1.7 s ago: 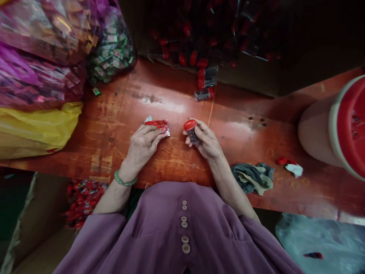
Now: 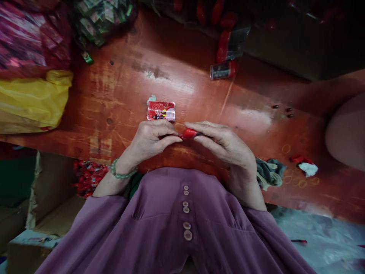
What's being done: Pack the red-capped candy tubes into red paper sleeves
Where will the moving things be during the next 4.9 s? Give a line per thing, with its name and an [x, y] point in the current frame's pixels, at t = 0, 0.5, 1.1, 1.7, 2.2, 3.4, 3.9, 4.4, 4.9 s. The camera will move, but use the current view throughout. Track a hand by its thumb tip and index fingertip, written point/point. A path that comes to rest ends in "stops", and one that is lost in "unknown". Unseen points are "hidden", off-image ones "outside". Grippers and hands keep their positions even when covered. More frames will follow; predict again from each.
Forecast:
red-capped clear candy tube: [189, 134] [185, 138] [192, 124] [190, 123] [193, 120] [183, 125] [120, 151] hidden hidden
red-capped clear candy tube: [233, 39] [233, 39] [233, 39] [233, 39] [233, 39] [233, 39] [233, 39] [227, 43] [222, 70]
red printed sleeve: [178, 135] [181, 138] [168, 125] [163, 113] [163, 108] [171, 114] [123, 148] hidden hidden
left hand: [183, 139]/[180, 138] [183, 140]/[183, 139] [175, 129]/[178, 120] [184, 116]/[179, 113] [185, 114]/[180, 109] [183, 118]/[184, 121] [140, 151]/[138, 155] unknown
right hand: [193, 138]/[180, 127] [185, 141]/[172, 135] [188, 128]/[180, 122] [194, 128]/[185, 117] [193, 126]/[187, 110] [185, 134]/[183, 118] [177, 121]/[173, 109] [230, 47]/[230, 29] [221, 75]/[224, 69]

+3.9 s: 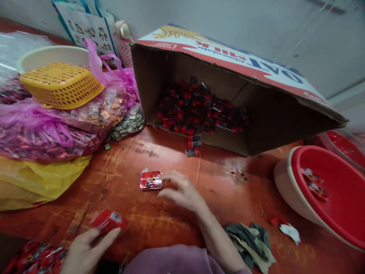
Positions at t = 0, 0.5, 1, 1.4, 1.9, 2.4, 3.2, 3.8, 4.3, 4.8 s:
red-capped clear candy tube: [194, 139] [192, 138] [192, 152] [193, 168] [183, 181] [177, 192] [170, 195] [167, 196] [157, 188] [154, 189]
red printed sleeve: [151, 180] [151, 180] [151, 180] [155, 175] [156, 176] [158, 182] [156, 188] [156, 192] [144, 179] [138, 183]
right hand: [162, 190]/[160, 180] [194, 140]/[192, 133] [191, 155]/[192, 152] [193, 175]/[196, 163] [182, 184]/[182, 175] [178, 191]/[173, 183] [169, 190]/[159, 182] [161, 189]/[157, 187] [157, 189]/[154, 179] [154, 192]/[150, 181]

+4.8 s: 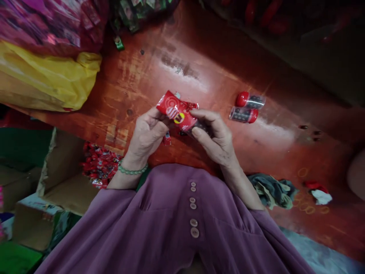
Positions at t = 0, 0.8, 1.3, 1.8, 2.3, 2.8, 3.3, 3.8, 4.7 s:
red-capped clear candy tube: [191, 124] [181, 132] [184, 128] [182, 121] [185, 114] [189, 115] [187, 114] [188, 117] [196, 112]
red printed sleeve: [176, 111] [155, 116] [158, 110] [157, 103] [164, 91] [173, 97] [175, 102] [179, 109] [192, 107]
left hand: [168, 120]/[174, 108] [173, 122]/[177, 116] [175, 120]/[183, 111] [174, 110]/[179, 107] [177, 105]/[183, 103] [189, 110]/[189, 107] [181, 110]/[183, 111] [186, 110]/[188, 109] [204, 113]/[199, 114]
right hand: [193, 130]/[188, 112] [181, 139]/[180, 125] [181, 138]/[186, 122] [181, 130]/[186, 118] [186, 123]/[187, 112] [187, 123]/[190, 114] [186, 123]/[192, 103] [183, 130]/[196, 121] [191, 128]/[207, 119]

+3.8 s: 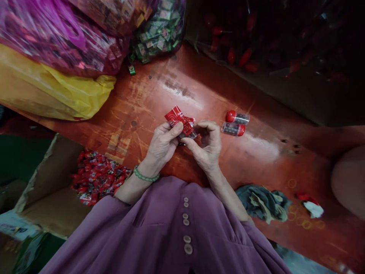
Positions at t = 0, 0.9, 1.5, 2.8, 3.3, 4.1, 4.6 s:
red-capped clear candy tube: [186, 128] [192, 124] [189, 133] [190, 147] [189, 149] hidden hidden
red printed sleeve: [179, 121] [190, 120] [187, 129] [190, 146] [189, 148] hidden hidden
red printed sleeve: [159, 142] [159, 142] [159, 142] [159, 142] [159, 142] [160, 145] [163, 150]
left hand: [185, 122]/[186, 122] [199, 124]/[195, 126] [197, 135]/[193, 134] [199, 164]/[193, 156] [196, 154]/[193, 155] unknown
right hand: [182, 138]/[193, 132] [189, 137]/[202, 130] [187, 147]/[198, 145] [192, 140]/[192, 134] [191, 139]/[191, 135] [166, 153]/[163, 143] [166, 158]/[164, 149]

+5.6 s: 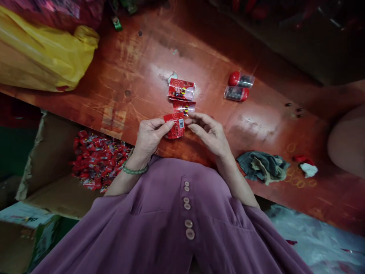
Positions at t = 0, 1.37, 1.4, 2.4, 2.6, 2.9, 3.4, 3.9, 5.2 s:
red-capped clear candy tube: [236, 94] [236, 94] [236, 94] [232, 89] [230, 103] [216, 122] [203, 119] [204, 125] [202, 126]
red printed sleeve: [175, 126] [185, 130] [185, 129] [186, 127] [189, 127] [191, 132] [187, 135] [186, 138] [190, 133]
left hand: [175, 123]/[174, 127] [189, 124]/[182, 134] [189, 124]/[182, 134] [190, 131]/[185, 129] [192, 133]/[187, 130] [192, 139]/[188, 135] [191, 139]/[188, 135] [193, 137]/[189, 136] [203, 137]/[196, 142]
right hand: [189, 126]/[185, 114] [187, 144]/[182, 145] [186, 144]/[181, 145] [227, 88]/[230, 86] [233, 92]/[230, 89] [213, 113]/[214, 113] [216, 112]/[213, 106] [212, 118]/[209, 115] [207, 122]/[207, 119]

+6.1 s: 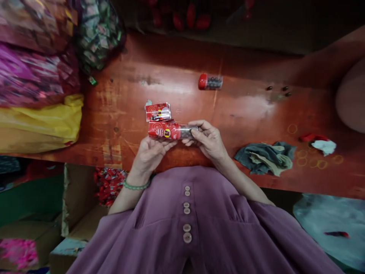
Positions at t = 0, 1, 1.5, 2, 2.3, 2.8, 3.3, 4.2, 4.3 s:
red-capped clear candy tube: [184, 132] [175, 121] [172, 120] [164, 118] [167, 122] [99, 181] hidden hidden hidden
red printed sleeve: [163, 131] [154, 111] [152, 108] [150, 110] [155, 117] [98, 181] hidden hidden hidden
red printed sleeve: hidden hidden hidden hidden hidden [163, 129] [165, 129] [172, 132] [172, 130]
left hand: [164, 143]/[166, 137] [166, 119]/[166, 119] [165, 115]/[171, 113] [156, 117]/[165, 123] [164, 119]/[167, 126] [111, 185]/[107, 191] [160, 146]/[159, 136] [171, 135]/[173, 132] [171, 135]/[173, 133]
right hand: [191, 132]/[188, 125] [174, 129]/[173, 120] [170, 128]/[170, 118] [165, 126]/[166, 114] [163, 131]/[170, 123] [167, 127]/[166, 119] [170, 131]/[170, 130] [200, 89]/[201, 78] [198, 84]/[201, 78]

